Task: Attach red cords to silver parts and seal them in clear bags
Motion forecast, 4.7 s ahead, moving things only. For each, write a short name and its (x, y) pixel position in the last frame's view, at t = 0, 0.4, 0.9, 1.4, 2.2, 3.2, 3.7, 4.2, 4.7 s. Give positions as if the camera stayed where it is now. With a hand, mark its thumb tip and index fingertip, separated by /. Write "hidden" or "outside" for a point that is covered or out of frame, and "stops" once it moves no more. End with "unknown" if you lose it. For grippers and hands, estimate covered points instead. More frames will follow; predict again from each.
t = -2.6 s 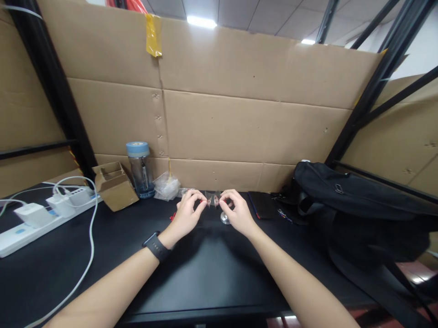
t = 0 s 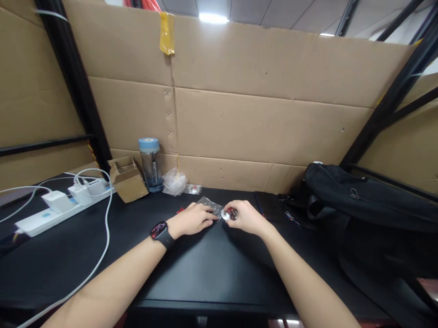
silver metal disc: (227, 214) (227, 215) (218, 223) (213, 220) (211, 217) (216, 220) (215, 210) (215, 212) (214, 208)
silver metal disc: (229, 214) (229, 215) (220, 223) (214, 220) (212, 217) (217, 220) (217, 211) (216, 212) (215, 208)
small clear bag: (211, 206) (209, 208) (209, 210) (208, 210) (208, 213) (216, 221) (216, 210) (215, 212) (214, 209)
left hand: (212, 221)/(219, 219) (210, 224)/(215, 223) (210, 228)/(213, 233) (207, 231)/(209, 234) (198, 238)/(214, 233) (210, 222)/(211, 214) (208, 207)/(208, 203) (213, 215)/(215, 211) (208, 206)/(209, 205)
right hand: (230, 221)/(225, 215) (227, 222)/(223, 216) (217, 231)/(218, 227) (216, 227)/(215, 224) (212, 219)/(216, 210) (226, 220)/(220, 213) (225, 210)/(223, 203) (221, 214)/(218, 211) (223, 204)/(222, 204)

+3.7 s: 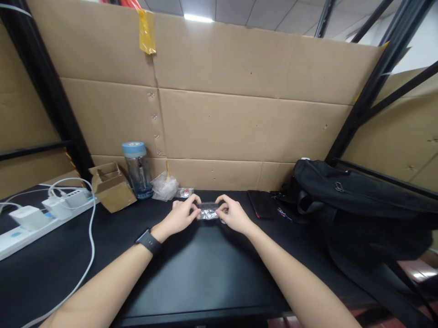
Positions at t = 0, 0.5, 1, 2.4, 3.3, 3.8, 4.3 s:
small clear bag: (209, 212) (208, 215) (207, 211) (201, 194) stops
silver metal disc: hidden hidden hidden (224, 216) (211, 208) stops
left hand: (201, 210)/(201, 206) (206, 218)/(208, 214) (200, 209)/(202, 208) (184, 205)/(184, 210) (207, 207)/(208, 208) (206, 208)/(207, 210) (207, 210)/(208, 211)
right hand: (218, 212)/(215, 205) (215, 216)/(212, 213) (216, 206)/(215, 206) (227, 224)/(221, 212) (210, 218)/(210, 202) (207, 219)/(208, 203) (212, 210)/(211, 215)

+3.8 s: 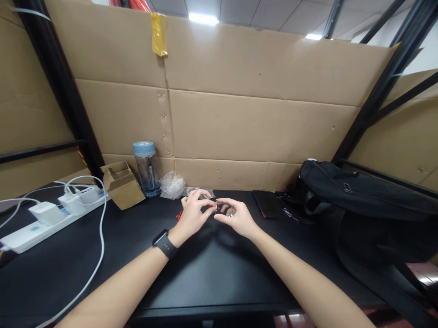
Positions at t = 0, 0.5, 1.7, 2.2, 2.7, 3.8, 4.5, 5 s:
silver metal disc: (220, 208) (220, 209) (221, 234) (220, 240) stops
silver metal disc: hidden hidden hidden (230, 219) (232, 216) (217, 206) stops
red cord loop: (216, 208) (218, 209) (222, 233) (220, 239) stops
red cord loop: hidden hidden hidden (204, 209) (208, 208) (213, 206) stops
left hand: (214, 207)/(215, 209) (216, 209)/(216, 210) (195, 202)/(195, 205) (204, 209)/(204, 208) (209, 208)/(208, 210) (213, 207)/(215, 209) stops
right hand: (215, 218)/(216, 202) (221, 209)/(219, 214) (226, 233)/(228, 234) (227, 226)/(224, 222) (234, 221)/(228, 215) (217, 216)/(216, 199) (216, 216)/(217, 200) (217, 214)/(218, 203)

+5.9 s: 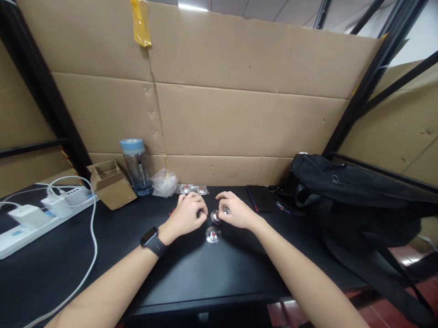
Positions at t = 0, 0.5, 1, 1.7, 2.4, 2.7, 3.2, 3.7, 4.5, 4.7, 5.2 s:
silver metal disc: (213, 235) (214, 233) (210, 231) (206, 200) (208, 202) (210, 204) (210, 204) (210, 205) (209, 202) (209, 201) (213, 201)
silver metal disc: (216, 217) (226, 229) (222, 233) (214, 199) (210, 202) (212, 204) (211, 204) (211, 205) (210, 202) (210, 200) (215, 201)
red cord loop: (213, 234) (212, 230) (208, 216) (203, 200) hidden hidden hidden (207, 206) stops
red cord loop: (218, 213) (228, 225) (224, 229) (217, 199) hidden hidden hidden (215, 204) (214, 203) (214, 203) (219, 202)
left hand: (203, 214)/(206, 217) (213, 229)/(214, 235) (213, 223)/(209, 230) (204, 199)/(204, 204) (208, 201)/(208, 205) (209, 201)/(209, 204) (208, 204)/(210, 202) (208, 208)/(210, 208) (204, 200)/(203, 196) (205, 201)/(204, 196) (187, 193)/(189, 191)
right hand: (221, 213)/(222, 215) (232, 228)/(227, 228) (229, 232)/(224, 231) (218, 202)/(219, 204) (213, 205)/(209, 193) (214, 203)/(211, 193) (212, 203)/(211, 194) (209, 210)/(210, 195) (208, 208)/(209, 193) (208, 207)/(209, 193) (212, 208)/(211, 194)

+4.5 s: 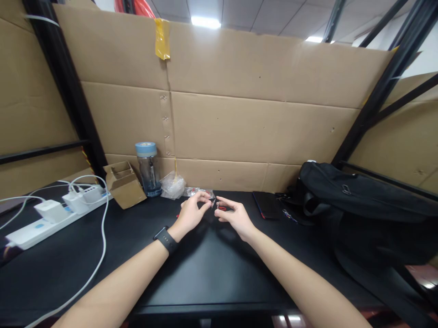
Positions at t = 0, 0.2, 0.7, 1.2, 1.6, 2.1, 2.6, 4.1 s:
silver metal disc: (216, 206) (216, 205) (220, 206) (223, 203) (231, 198) (235, 199) (230, 222) (224, 220)
silver metal disc: (218, 206) (218, 205) (222, 206) (225, 203) (232, 198) (236, 199) (231, 222) (226, 220)
small clear bag: hidden hidden hidden (178, 187) (194, 187) (218, 216) (221, 226) (215, 218)
red cord loop: (214, 209) (214, 209) (214, 209) (218, 205) (225, 200) (227, 203) hidden hidden
red cord loop: (222, 208) (222, 207) (226, 207) (229, 204) (235, 198) (238, 201) hidden hidden
left hand: (211, 204)/(210, 199) (213, 205)/(212, 200) (195, 196)/(197, 195) (175, 192)/(179, 184) (192, 193)/(197, 179) (217, 218)/(219, 223) (215, 240)/(224, 233) (207, 250)/(224, 236)
right hand: (215, 212)/(217, 197) (216, 211)/(216, 197) (219, 213)/(218, 198) (223, 207)/(222, 195) (230, 203)/(228, 192) (231, 204)/(231, 193) (233, 228)/(231, 222) (224, 228)/(223, 217)

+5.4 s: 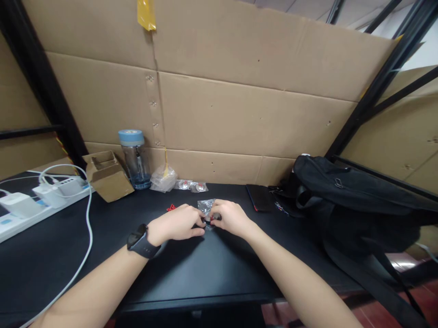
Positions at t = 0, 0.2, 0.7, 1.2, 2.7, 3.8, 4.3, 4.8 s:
silver metal disc: (211, 218) (208, 213) (205, 213) (206, 210) (208, 202) (214, 186) stops
silver metal disc: (213, 218) (210, 213) (206, 213) (207, 210) (209, 202) (214, 186) stops
small clear bag: (206, 212) (207, 211) (205, 216) (206, 210) (208, 202) (214, 186) stops
right hand: (214, 223)/(210, 219) (212, 218)/(210, 207) (208, 208)/(206, 202) (214, 211)/(214, 212) (213, 202)/(211, 204) (217, 188)/(217, 185) (220, 201)/(219, 194) (226, 213)/(222, 207)

